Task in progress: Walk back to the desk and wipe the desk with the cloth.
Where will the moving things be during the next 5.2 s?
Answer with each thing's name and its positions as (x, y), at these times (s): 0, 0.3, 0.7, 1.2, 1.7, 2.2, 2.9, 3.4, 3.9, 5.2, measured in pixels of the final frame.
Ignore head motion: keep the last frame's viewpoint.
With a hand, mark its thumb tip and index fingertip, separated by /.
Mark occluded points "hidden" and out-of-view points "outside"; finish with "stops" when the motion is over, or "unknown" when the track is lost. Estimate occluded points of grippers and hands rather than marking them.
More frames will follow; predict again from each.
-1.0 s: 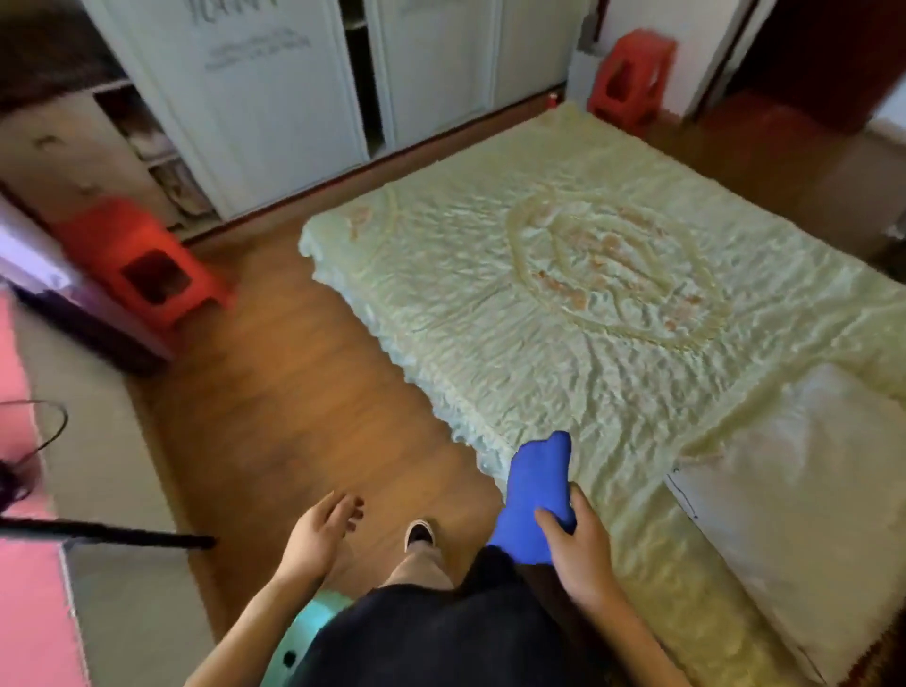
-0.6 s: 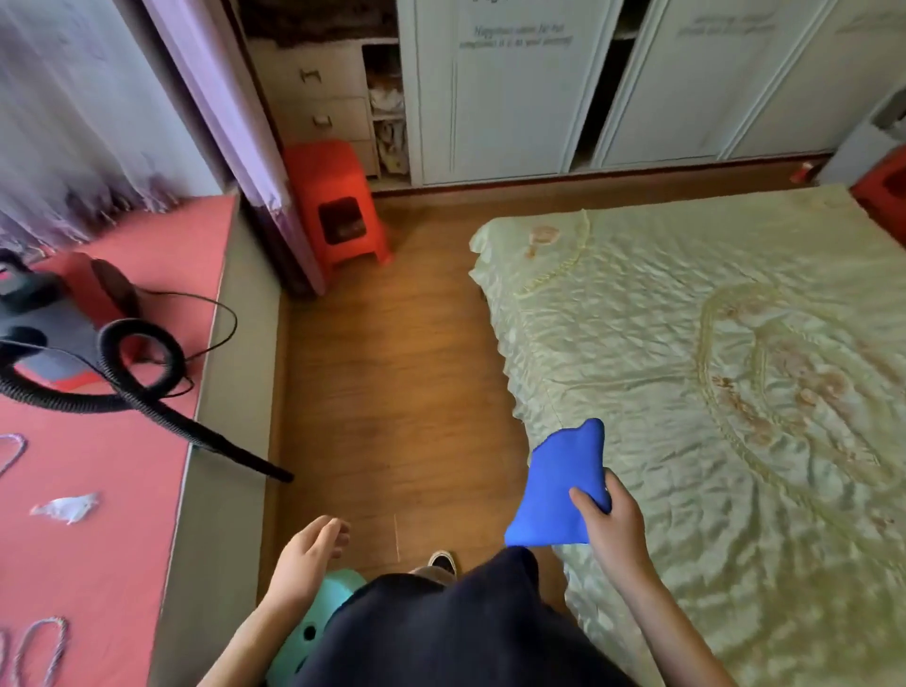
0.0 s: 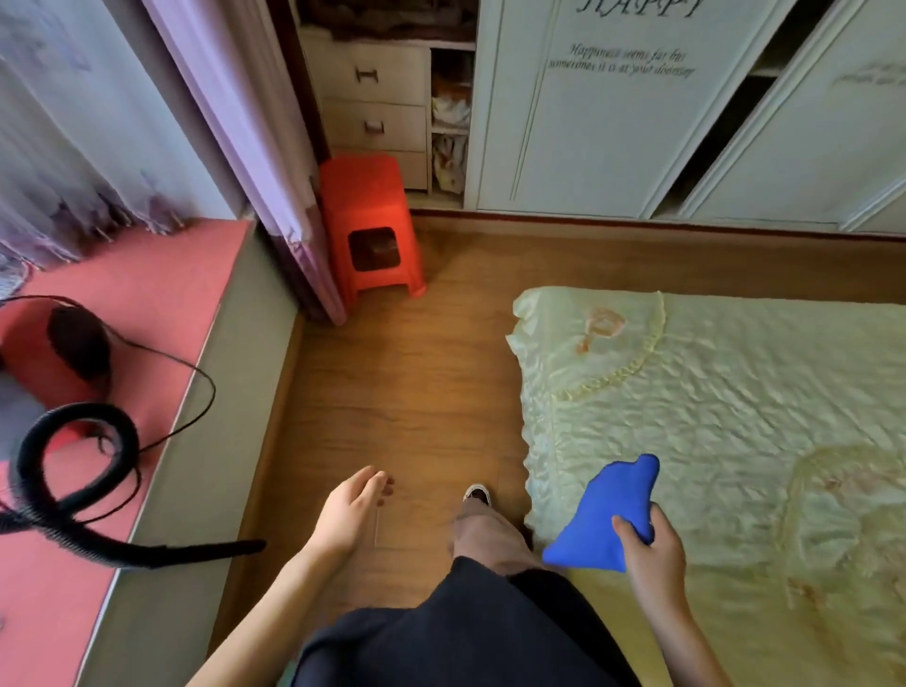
blue cloth: (609, 516) (573, 315) (548, 184) (623, 137) (711, 77) (817, 84) outside outside outside outside
left hand: (382, 473)/(395, 488) (377, 356)/(390, 370) (396, 189)/(402, 209) (523, 64)/(523, 82) (606, 37)/(606, 46) (765, 40)/(764, 46) outside outside outside outside
right hand: (617, 519)/(619, 515) (583, 320)/(584, 319) (557, 186)/(562, 190) (628, 132)/(630, 142) (715, 78)/(727, 73) (825, 74)/(824, 96) outside outside outside outside

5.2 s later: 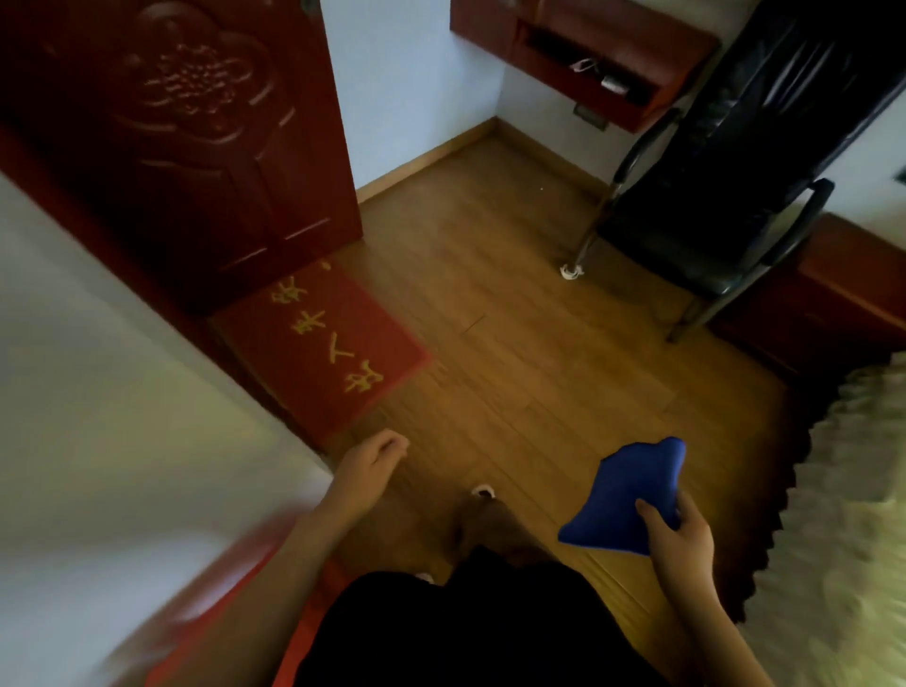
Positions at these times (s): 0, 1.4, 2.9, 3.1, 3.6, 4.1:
blue cloth: (628, 497) (649, 114) (651, 54) (652, 47) (665, 41) (677, 25)
left hand: (403, 441)/(414, 448) (540, 78)/(544, 86) (610, 37)/(613, 35) (611, 42)/(617, 37) (623, 37)/(627, 33) (625, 33)/(628, 33)
right hand: (642, 496)/(646, 487) (655, 110)/(656, 114) (661, 54)/(665, 62) (647, 49)/(666, 44) (650, 38)/(666, 36) (669, 19)/(682, 19)

